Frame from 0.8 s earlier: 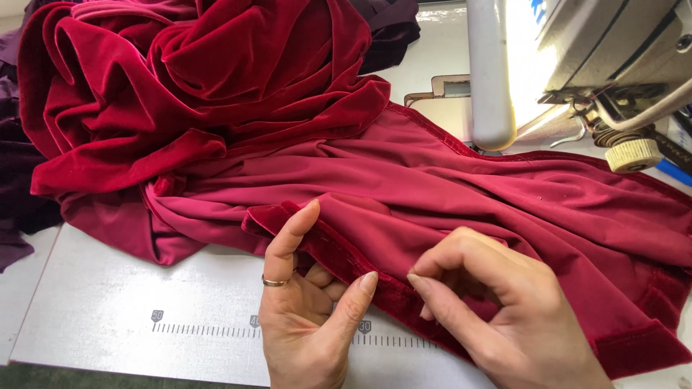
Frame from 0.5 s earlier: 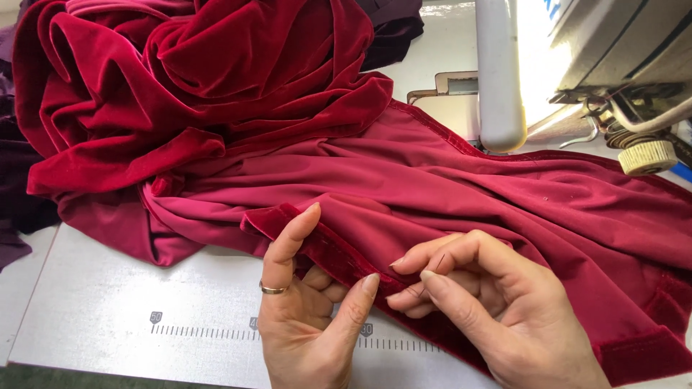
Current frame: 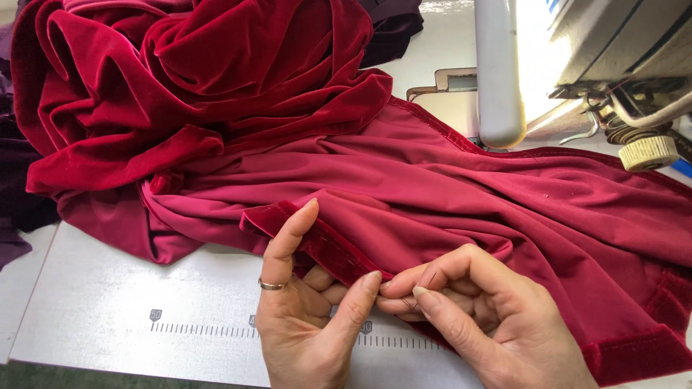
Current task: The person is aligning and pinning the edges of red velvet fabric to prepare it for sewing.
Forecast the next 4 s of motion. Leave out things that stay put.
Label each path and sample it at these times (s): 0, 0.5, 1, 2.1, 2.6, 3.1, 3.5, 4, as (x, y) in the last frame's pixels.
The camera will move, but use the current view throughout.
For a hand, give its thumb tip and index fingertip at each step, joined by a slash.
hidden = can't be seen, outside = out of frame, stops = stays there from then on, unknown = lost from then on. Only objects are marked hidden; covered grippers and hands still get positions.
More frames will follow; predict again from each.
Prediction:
thin sewing needle: (429, 279) (399, 286) (395, 285) (395, 287) (395, 286) (398, 290) (403, 293) (405, 294)
left hand: (378, 279)/(312, 210) (377, 283)/(314, 207) (376, 284)/(313, 209) (375, 285)/(321, 203) (376, 286)/(322, 203) (379, 288)/(323, 206) (384, 291)/(329, 211) (383, 290)/(335, 207)
right hand: (423, 298)/(418, 300) (407, 302)/(404, 304) (405, 300)/(397, 298) (407, 303)/(398, 304) (407, 303)/(398, 304) (413, 306)/(401, 304) (418, 304)/(405, 308) (419, 306)/(409, 310)

